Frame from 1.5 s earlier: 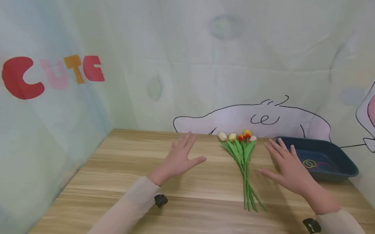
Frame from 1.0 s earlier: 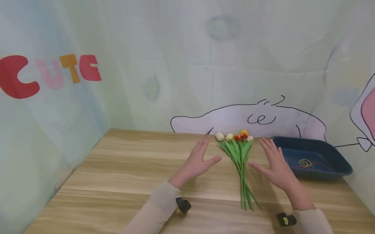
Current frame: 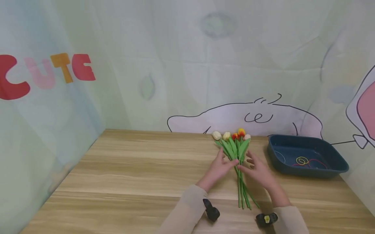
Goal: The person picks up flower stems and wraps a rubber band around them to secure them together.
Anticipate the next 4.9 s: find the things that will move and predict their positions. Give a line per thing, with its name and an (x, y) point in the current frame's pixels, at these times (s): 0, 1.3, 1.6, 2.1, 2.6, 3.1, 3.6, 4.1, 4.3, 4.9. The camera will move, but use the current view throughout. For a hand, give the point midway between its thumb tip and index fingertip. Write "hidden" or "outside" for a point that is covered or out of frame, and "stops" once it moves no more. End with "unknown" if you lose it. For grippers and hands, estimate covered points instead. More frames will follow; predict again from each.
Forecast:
bunch of artificial tulips: (238, 164) (235, 165) (235, 165) (236, 166) (235, 167) (234, 167) (235, 165) (233, 153) (232, 149) (220, 138)
left hand: (222, 151) (229, 163) (229, 165) (231, 167) (232, 170) (231, 171) (230, 165) (231, 158) (230, 156) (220, 148)
right hand: (235, 156) (232, 168) (231, 169) (230, 169) (229, 170) (228, 171) (228, 167) (225, 158) (224, 156) (221, 155)

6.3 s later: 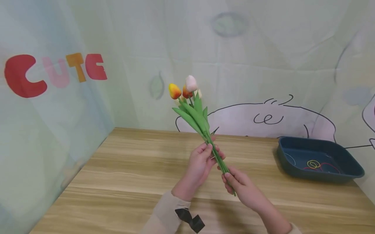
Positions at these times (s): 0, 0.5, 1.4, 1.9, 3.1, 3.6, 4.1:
bunch of artificial tulips: (207, 135) (199, 147) (196, 157) stops
left hand: (207, 140) (204, 150) (207, 164) (209, 165) (203, 161) stops
right hand: (213, 171) (215, 183) (220, 185) (221, 185) (272, 146) (289, 139) (290, 147)

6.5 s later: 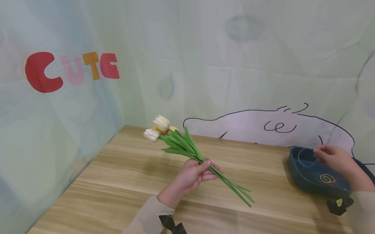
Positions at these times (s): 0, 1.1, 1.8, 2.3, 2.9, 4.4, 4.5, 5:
bunch of artificial tulips: (197, 156) (192, 153) (191, 153) (199, 159) (208, 167) (198, 161) (194, 158) (184, 149)
light green rubber band: hidden (282, 171) (258, 186) (247, 187) (232, 186) (240, 170) (237, 168) (206, 161)
left hand: (204, 163) (199, 157) (199, 157) (205, 164) (218, 175) (200, 167) (196, 163) (186, 150)

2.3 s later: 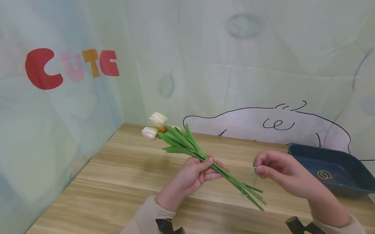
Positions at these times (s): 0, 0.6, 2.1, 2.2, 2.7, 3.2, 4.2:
bunch of artificial tulips: (201, 156) (209, 164) (200, 158) (197, 154) (187, 146) (176, 140) (185, 145)
light green rubber band: (250, 182) (234, 181) (243, 166) (240, 164) (207, 158) (202, 177) (209, 160)
left hand: (207, 161) (220, 171) (203, 163) (199, 159) (188, 146) (183, 139) (189, 147)
right hand: (249, 170) (228, 168) (259, 155) (257, 157) (221, 177) (199, 217) (214, 177)

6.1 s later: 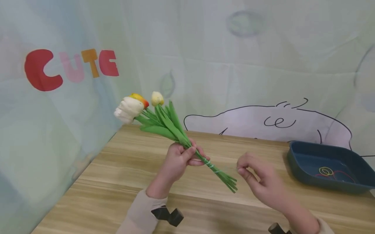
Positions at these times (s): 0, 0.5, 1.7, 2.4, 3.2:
bunch of artificial tulips: (183, 141) (172, 139) (182, 141) (187, 146) (196, 149)
light green rubber band: (211, 166) (203, 151) (213, 173) (213, 180) (212, 190)
left hand: (190, 147) (175, 138) (185, 146) (187, 149) (196, 153)
right hand: (228, 172) (215, 181) (233, 190) (226, 196) (218, 203)

